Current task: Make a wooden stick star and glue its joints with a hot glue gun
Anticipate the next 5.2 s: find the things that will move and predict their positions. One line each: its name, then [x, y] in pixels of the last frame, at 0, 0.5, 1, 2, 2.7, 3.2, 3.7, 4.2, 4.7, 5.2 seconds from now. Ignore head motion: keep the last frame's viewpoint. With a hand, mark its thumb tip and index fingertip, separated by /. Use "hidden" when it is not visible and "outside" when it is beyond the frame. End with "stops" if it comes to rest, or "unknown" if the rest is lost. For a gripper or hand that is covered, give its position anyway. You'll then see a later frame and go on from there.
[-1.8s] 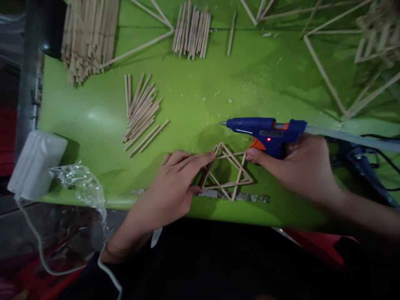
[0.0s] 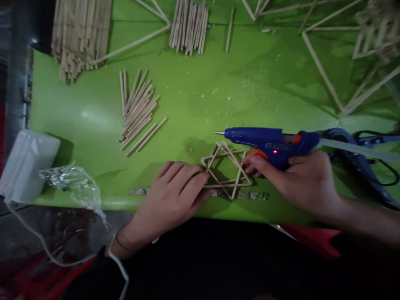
blue hot glue gun: [274, 142] [272, 143] [266, 140] [280, 145] [287, 146] [296, 148] [275, 163] [273, 164] [271, 163] [276, 163]
left hand: [207, 188]/[209, 178] [211, 187]/[209, 179] [218, 187]/[211, 178] [218, 188]/[213, 176] [213, 189]/[217, 175] [206, 192]/[205, 184] [177, 195]/[185, 192] [179, 195]/[183, 191] stops
right hand: [248, 156]/[251, 169] [247, 157]/[248, 166] [244, 155]/[247, 167] [249, 160]/[252, 153] [258, 160]/[260, 158] [264, 166]/[262, 158] [250, 180]/[258, 177] [250, 180]/[269, 186] [247, 178]/[279, 187] [253, 179]/[274, 184]

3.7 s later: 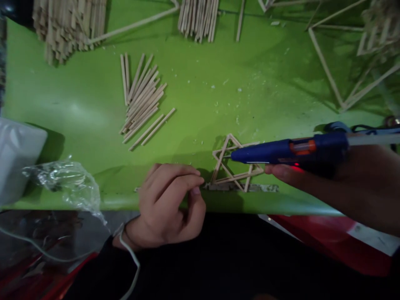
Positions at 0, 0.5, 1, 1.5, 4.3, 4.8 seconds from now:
blue hot glue gun: [294, 152] [291, 154] [289, 153] [291, 153] hidden [306, 137]
right hand: [269, 171]/[274, 168] [267, 171]/[284, 177] [266, 169]/[294, 177] [270, 169]/[286, 175] unknown

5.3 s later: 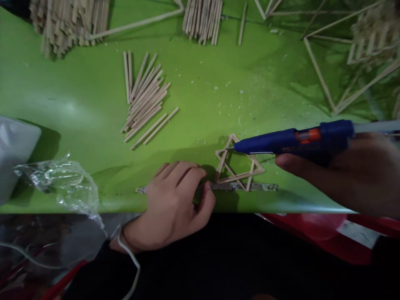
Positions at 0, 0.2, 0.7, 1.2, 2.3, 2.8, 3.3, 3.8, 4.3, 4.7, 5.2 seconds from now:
blue hot glue gun: [298, 142] [296, 143] [294, 143] [294, 144] [307, 146] [315, 136] [326, 131] [339, 166] [348, 186] [345, 181] [351, 146]
left hand: [205, 185]/[207, 178] [205, 185]/[207, 180] [205, 184]/[207, 180] [205, 185]/[207, 179] [205, 183]/[207, 179] [219, 186]/[216, 173] [240, 213]/[235, 204] [350, 251]/[307, 219] [370, 291]/[311, 247] [358, 276]/[313, 238] [221, 187]/[209, 166]
right hand: [271, 160]/[303, 171] [273, 159]/[302, 176] [270, 155]/[299, 175] [269, 157]/[277, 164] [279, 162]/[296, 177] [283, 144]/[284, 148] [295, 142]/[290, 134] [307, 166]/[332, 140] [317, 176]/[340, 152] [304, 175]/[348, 148] [340, 167]/[297, 151]

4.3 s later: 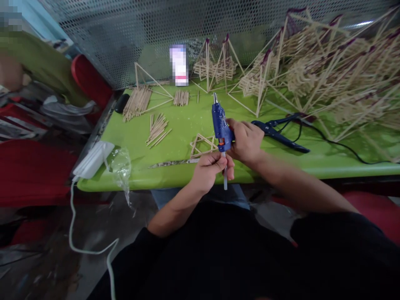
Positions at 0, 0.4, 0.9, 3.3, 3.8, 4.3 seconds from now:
blue hot glue gun: [221, 127] [222, 128] [234, 120] hidden [232, 126] [254, 103]
left hand: [231, 156]/[232, 166] [233, 158]/[235, 164] [192, 157]/[185, 148] stops
right hand: [228, 136]/[223, 121] [226, 138]/[224, 119] [227, 126]/[227, 133] unknown

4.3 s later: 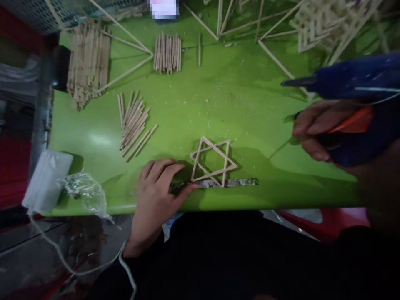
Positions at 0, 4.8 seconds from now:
blue hot glue gun: [366, 96] [366, 192]
right hand: outside/[309, 135] [359, 194]/[305, 183]

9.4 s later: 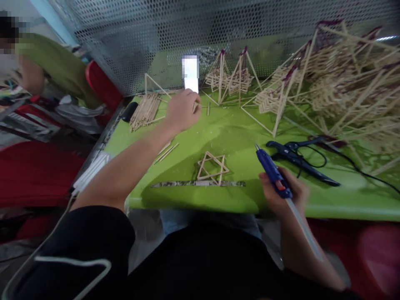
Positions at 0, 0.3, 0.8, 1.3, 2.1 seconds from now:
blue hot glue gun: [274, 173] [266, 172] [264, 179] [257, 178] [254, 179]
left hand: [200, 107]/[201, 104] [190, 145]/[192, 130] [202, 187]/[197, 156] [200, 185]/[197, 174] [200, 184]/[194, 174]
right hand: [259, 176]/[266, 170] [257, 176]/[261, 172] [252, 187]/[250, 185] [246, 185]/[253, 186] [243, 185]/[254, 189]

